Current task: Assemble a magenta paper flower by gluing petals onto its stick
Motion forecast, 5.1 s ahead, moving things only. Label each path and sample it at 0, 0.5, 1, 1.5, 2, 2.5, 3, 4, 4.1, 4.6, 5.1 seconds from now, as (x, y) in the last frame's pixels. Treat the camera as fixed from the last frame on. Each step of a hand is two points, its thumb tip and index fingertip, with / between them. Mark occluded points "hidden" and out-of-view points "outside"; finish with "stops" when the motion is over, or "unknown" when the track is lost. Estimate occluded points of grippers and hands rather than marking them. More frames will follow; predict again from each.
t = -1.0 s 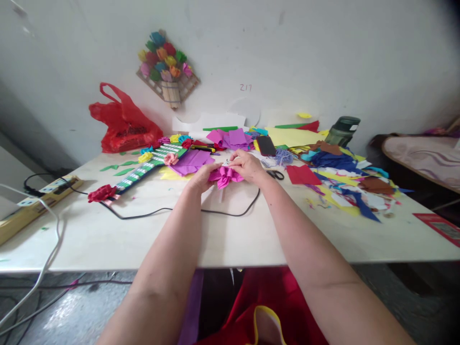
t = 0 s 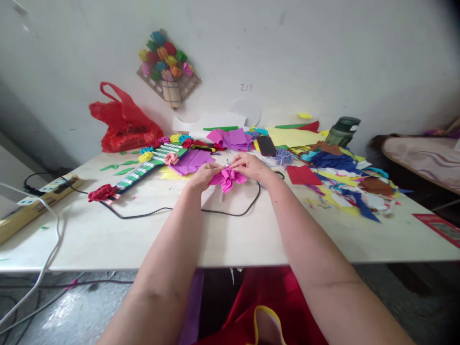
magenta paper flower: (228, 178) (227, 178) (225, 177) (224, 175) (224, 174) (226, 176) (227, 175) (223, 174) (222, 174) (221, 172) (221, 170)
left hand: (228, 169)/(225, 173) (227, 170)/(225, 173) (223, 167)/(223, 168) (217, 170)/(221, 167) (216, 168)/(220, 167) (222, 176)/(225, 170) (222, 175)/(224, 169) (220, 161)/(219, 168) (221, 162)/(219, 168) (218, 161)/(216, 166) (217, 160)/(215, 165)
right hand: (232, 169)/(229, 170) (232, 171)/(228, 171) (232, 167)/(228, 169) (234, 166)/(227, 170) (235, 166)/(226, 169) (232, 167)/(228, 167) (232, 167)/(227, 165) (231, 167)/(226, 166) (231, 167)/(226, 166) (238, 165)/(236, 165) (256, 171)/(257, 172)

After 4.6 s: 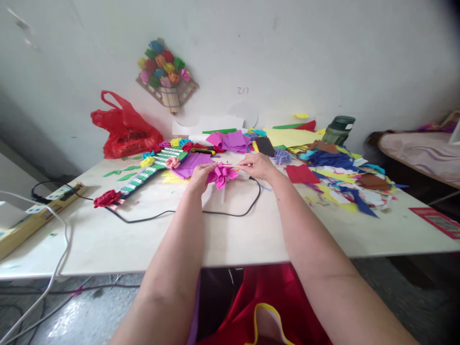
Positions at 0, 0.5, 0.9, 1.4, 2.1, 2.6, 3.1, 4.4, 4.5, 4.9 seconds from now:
white hot glue gun: (224, 189) (224, 189) (232, 178) (238, 172) (248, 156) (248, 160) (248, 160) (245, 160) (245, 160) (251, 155)
right hand: (238, 167)/(236, 167) (256, 172)/(256, 172) (240, 175)/(238, 169) (246, 174)/(243, 170) (243, 167)/(247, 169) (244, 171)/(246, 172) (243, 172)/(247, 174) (241, 172)/(247, 170) (241, 171)/(247, 169) (244, 166)/(254, 168)

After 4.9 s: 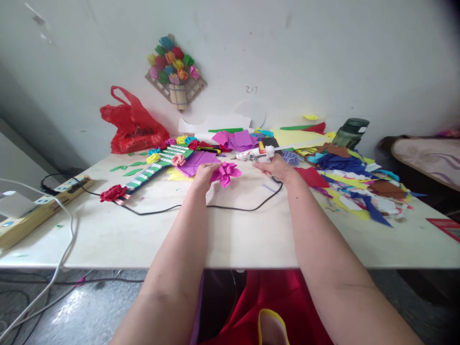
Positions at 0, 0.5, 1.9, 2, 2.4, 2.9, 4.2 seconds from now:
white hot glue gun: (260, 154) (257, 158) (237, 190) stops
left hand: (223, 164)/(222, 166) (221, 159)/(218, 162) (232, 162)/(230, 164) (233, 162)/(230, 164) (236, 164)/(233, 165) (233, 162)/(231, 167) (235, 165)/(233, 167)
right hand: (252, 166)/(261, 169) (251, 165)/(253, 161) (236, 162)/(237, 166) (235, 162)/(237, 167) stops

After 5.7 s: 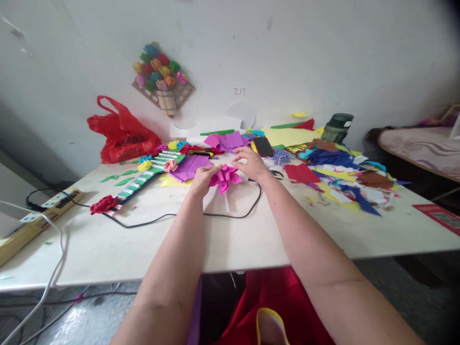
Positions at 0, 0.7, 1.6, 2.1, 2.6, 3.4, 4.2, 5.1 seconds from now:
right hand: (233, 163)/(232, 164) (228, 166)/(235, 172) stops

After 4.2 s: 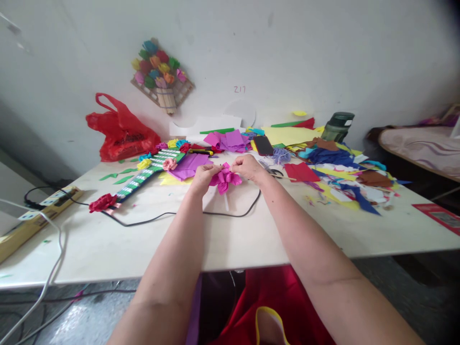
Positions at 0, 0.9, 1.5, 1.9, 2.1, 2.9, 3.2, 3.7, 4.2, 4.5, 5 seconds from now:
right hand: (231, 170)/(232, 172) (231, 171)/(232, 173) (231, 171)/(232, 173) (232, 171)/(232, 173) (232, 171)/(232, 173) (230, 169)/(232, 172) (229, 168)/(228, 167) (227, 172)/(224, 169) (227, 172)/(224, 169) (227, 171)/(224, 169) (232, 162)/(229, 162)

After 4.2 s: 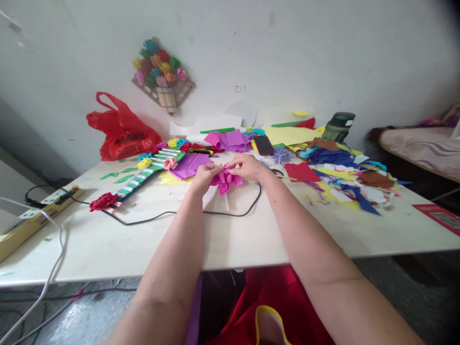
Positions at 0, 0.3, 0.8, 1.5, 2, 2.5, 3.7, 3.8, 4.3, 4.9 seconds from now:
magenta paper flower: (226, 179) (226, 179) (226, 174) (226, 176) (226, 177) (226, 177) (225, 172) (225, 171) (227, 169) (226, 173)
left hand: (227, 168)/(224, 172) (226, 167)/(223, 173) (222, 165)/(221, 169) (224, 166)/(223, 170) (225, 166)/(224, 170) (226, 167)/(224, 168) (219, 161)/(220, 166) (219, 161)/(221, 164) (222, 163)/(224, 160) (222, 164)/(219, 151)
right hand: (228, 171)/(224, 169) (227, 170)/(224, 168) (232, 162)/(229, 162) (230, 166)/(233, 170) (229, 168)/(232, 171) (229, 167)/(230, 171) (239, 155)/(238, 158) (238, 156)/(238, 159) (233, 158)/(235, 161) (231, 161)/(232, 163)

